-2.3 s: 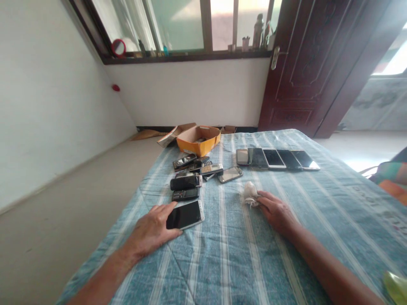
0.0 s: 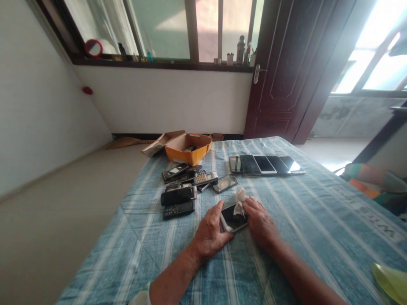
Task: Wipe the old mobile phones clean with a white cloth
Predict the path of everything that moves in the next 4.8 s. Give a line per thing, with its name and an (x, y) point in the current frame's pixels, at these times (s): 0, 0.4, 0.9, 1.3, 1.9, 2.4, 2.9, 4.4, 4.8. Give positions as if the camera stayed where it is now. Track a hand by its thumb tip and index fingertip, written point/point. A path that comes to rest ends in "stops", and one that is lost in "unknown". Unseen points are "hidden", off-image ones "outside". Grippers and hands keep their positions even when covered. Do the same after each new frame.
crumpled white cloth: (240, 202) (225, 213) (233, 211) (237, 212) (226, 219) (226, 217) (239, 204) (240, 203) (225, 218)
right hand: (250, 215)/(237, 206) (230, 230)/(216, 225) (246, 222)/(232, 213) (252, 225)/(236, 215) (236, 239)/(221, 230) (238, 230)/(223, 221) (251, 216)/(238, 206) (252, 216)/(239, 207) (239, 236)/(221, 224)

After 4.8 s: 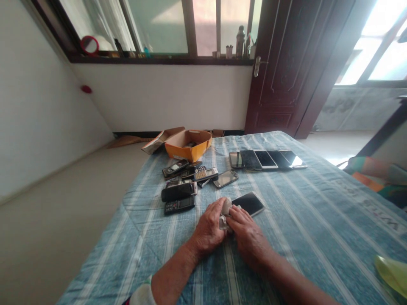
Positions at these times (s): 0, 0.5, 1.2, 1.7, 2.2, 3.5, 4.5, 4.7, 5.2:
white smartphone with black screen: (243, 208) (243, 209) (244, 209) (242, 209) (244, 206) (236, 195) stops
crumpled white cloth: (225, 213) (233, 209) (234, 209) (242, 198) (227, 214) (227, 196) (236, 190) (219, 196) (226, 190)
left hand: (227, 226)/(228, 199) (227, 228)/(228, 200) (228, 228)/(228, 199) (228, 229)/(230, 200) (227, 226)/(230, 201) (225, 207)/(226, 207) (224, 206)/(226, 210) stops
right hand: (239, 230)/(222, 219) (246, 224)/(232, 212) (246, 219)/(235, 210) (249, 209)/(242, 201) (238, 228)/(225, 217) (240, 201)/(228, 195) (244, 194)/(235, 191) (230, 204)/(220, 199) (240, 198)/(229, 193)

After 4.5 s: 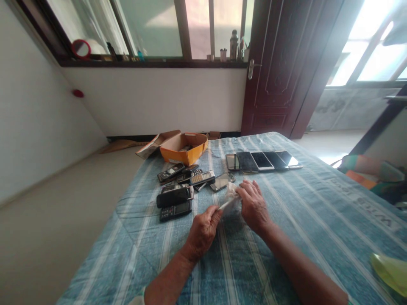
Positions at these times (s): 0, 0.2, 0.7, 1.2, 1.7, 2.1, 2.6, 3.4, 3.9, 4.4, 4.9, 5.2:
white smartphone with black screen: (230, 200) (232, 200) (231, 199) (230, 202) (233, 199) (230, 201) (235, 200) (236, 201) (235, 202) (236, 202) (235, 202) (238, 206)
crumpled white cloth: (233, 193) (216, 200) (223, 194) (230, 195) (214, 201) (230, 195) (217, 202) (247, 189) (227, 197) (249, 187) (244, 190) (249, 188)
right hand: (241, 197)/(233, 194) (228, 208)/(218, 203) (237, 202)/(226, 197) (240, 195)/(232, 193) (226, 207)/(217, 207) (238, 196)/(232, 195) (225, 208)/(219, 210) (252, 178)/(253, 192) (230, 196)/(232, 204) (257, 177)/(257, 191) (250, 178)/(255, 192) (258, 173)/(259, 189)

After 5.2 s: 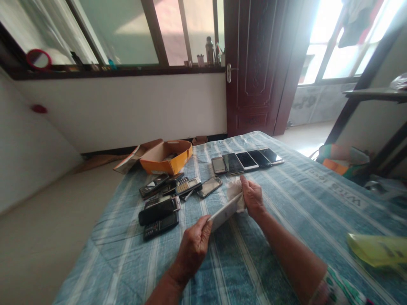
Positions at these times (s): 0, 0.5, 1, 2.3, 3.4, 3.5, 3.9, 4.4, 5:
white smartphone with black screen: (226, 212) (214, 224) (217, 217) hidden (217, 221) (219, 217) stops
crumpled white cloth: (235, 191) (203, 203) (216, 199) (189, 218) (208, 201) (216, 198) (197, 212) (210, 198) (215, 197)
left hand: (211, 223)/(215, 219) (216, 231)/(219, 229) (215, 229)/(217, 234) (214, 232)/(216, 239) (217, 231)/(219, 236) stops
right hand: (242, 176)/(245, 191) (203, 200)/(216, 213) (218, 182)/(228, 201) (194, 209)/(210, 222) (212, 188)/(223, 206) (218, 181)/(228, 201) (200, 204)/(213, 219) (215, 186)/(224, 206) (217, 182)/(227, 202)

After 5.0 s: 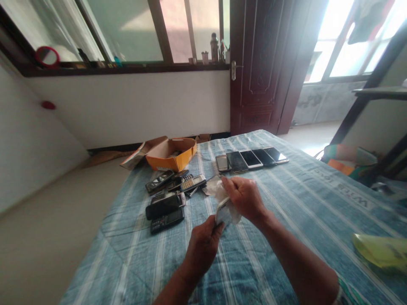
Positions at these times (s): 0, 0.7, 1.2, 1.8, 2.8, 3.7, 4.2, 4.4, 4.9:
crumpled white cloth: (221, 193) (214, 196) (203, 206) (216, 193) (202, 209) (203, 208) (215, 193) (202, 211) (223, 190)
right hand: (223, 178)/(232, 198) (218, 184)/(228, 202) (206, 199)/(217, 214) (222, 181)/(232, 201) (206, 201)/(220, 215) (205, 200)/(216, 215) (219, 183)/(229, 203) (205, 200)/(217, 215) (228, 174)/(235, 193)

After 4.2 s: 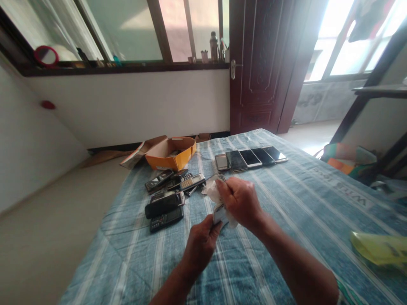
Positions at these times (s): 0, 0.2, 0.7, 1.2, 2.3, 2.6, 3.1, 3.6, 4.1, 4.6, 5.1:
white smartphone with black screen: (220, 213) (220, 212) (221, 210) (218, 210) (212, 203) (211, 204) (207, 206) (225, 212) (222, 217) (220, 218) (224, 213)
crumpled white cloth: (214, 191) (200, 209) (221, 189) (220, 192) (219, 194) (216, 195) (212, 196) (204, 204) (223, 203) (222, 210) (206, 210)
left hand: (220, 225)/(221, 229) (218, 227)/(219, 233) (219, 223)/(221, 226) (219, 222)/(219, 227) (216, 222)/(220, 212) (218, 222)/(220, 212) (220, 221)/(223, 221) (213, 222)/(210, 222) (214, 224)/(211, 225) (214, 224)/(209, 228) (213, 223)/(207, 228)
right hand: (217, 182)/(228, 202) (203, 199)/(215, 213) (226, 173)/(233, 192) (228, 179)/(231, 193) (228, 183)/(228, 199) (226, 187)/(223, 202) (217, 190)/(220, 204) (205, 207)/(215, 211) (222, 205)/(232, 209) (222, 207)/(230, 213) (212, 208)/(210, 208)

